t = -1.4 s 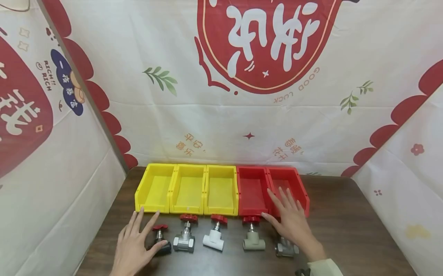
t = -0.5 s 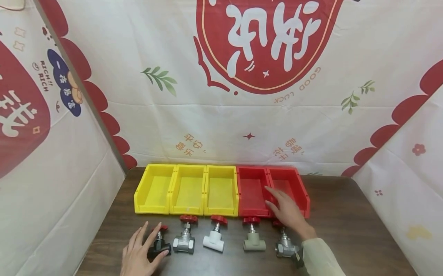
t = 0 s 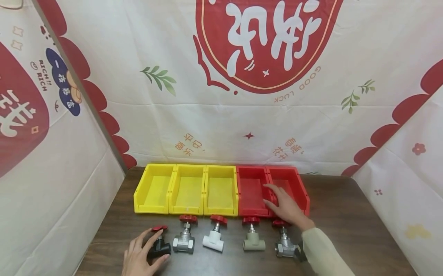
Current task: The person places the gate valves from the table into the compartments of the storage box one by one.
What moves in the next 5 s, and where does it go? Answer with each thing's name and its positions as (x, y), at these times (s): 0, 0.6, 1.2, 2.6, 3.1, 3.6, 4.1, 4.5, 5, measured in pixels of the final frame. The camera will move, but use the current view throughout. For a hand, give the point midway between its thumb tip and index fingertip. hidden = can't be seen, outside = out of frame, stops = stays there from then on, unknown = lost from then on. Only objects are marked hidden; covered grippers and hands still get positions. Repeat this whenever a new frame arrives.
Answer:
black gate valve with red handwheel: (160, 244) (160, 244) (160, 243) (160, 241) (161, 240) (157, 233) (155, 225) (152, 214) (151, 202)
left hand: (174, 242) (171, 246) (178, 247) (175, 250) (175, 248) (173, 240) (170, 231) (167, 220) (165, 209)

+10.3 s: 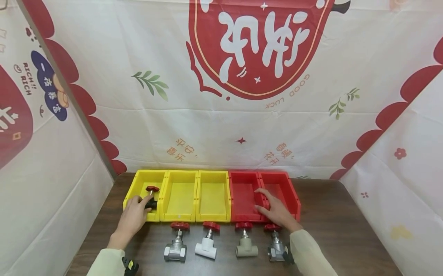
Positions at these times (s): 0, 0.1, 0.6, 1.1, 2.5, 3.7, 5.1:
left hand: (158, 202) (158, 203) (161, 211) (174, 224) (191, 244) (194, 254) (193, 255)

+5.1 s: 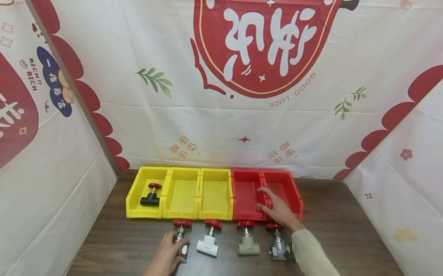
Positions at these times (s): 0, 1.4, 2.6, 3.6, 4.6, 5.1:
silver metal gate valve with red handwheel: (181, 239) (180, 228) (182, 200) (184, 193) stops
left hand: (195, 252) (195, 237) (196, 206) (198, 198) (200, 201) (200, 202)

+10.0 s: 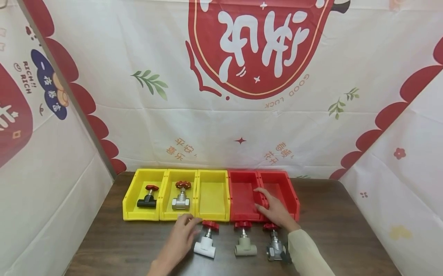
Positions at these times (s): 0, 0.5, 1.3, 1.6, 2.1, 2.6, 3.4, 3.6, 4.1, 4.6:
left hand: (209, 226) (217, 248) (221, 251) (222, 251) (223, 251) (223, 252) (223, 253) (223, 253) (224, 252) (228, 246)

